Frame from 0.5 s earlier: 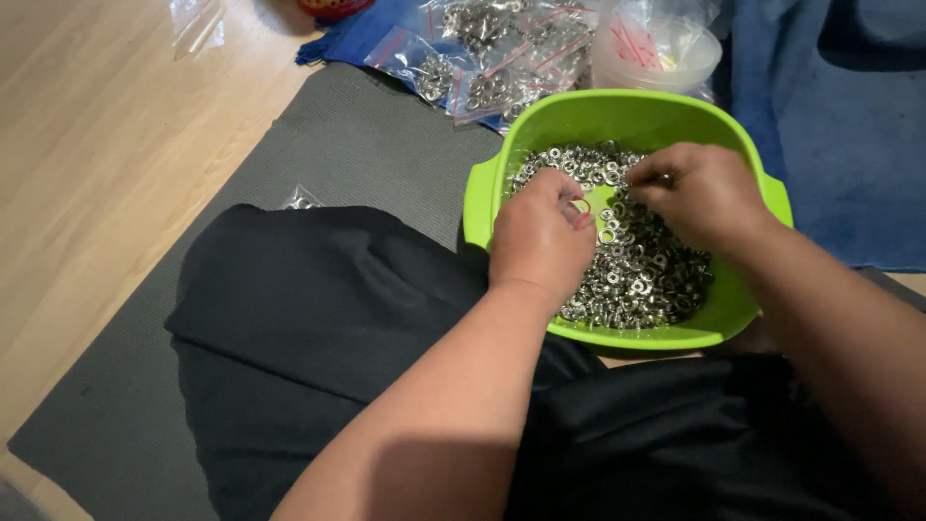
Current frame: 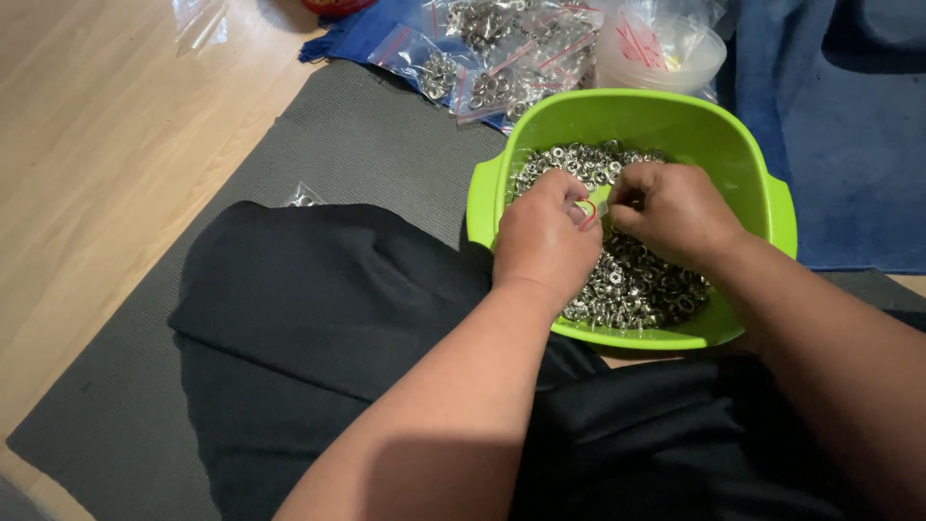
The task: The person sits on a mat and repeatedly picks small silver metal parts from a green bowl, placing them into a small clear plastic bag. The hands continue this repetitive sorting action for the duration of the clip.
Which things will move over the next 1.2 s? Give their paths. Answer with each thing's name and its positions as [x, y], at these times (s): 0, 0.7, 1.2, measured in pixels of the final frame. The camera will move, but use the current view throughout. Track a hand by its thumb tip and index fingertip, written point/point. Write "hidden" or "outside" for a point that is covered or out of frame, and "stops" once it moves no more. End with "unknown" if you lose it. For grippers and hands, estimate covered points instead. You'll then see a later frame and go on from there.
right hand: [613, 219]/[615, 206] [631, 168]/[621, 161] [603, 221]/[595, 222]

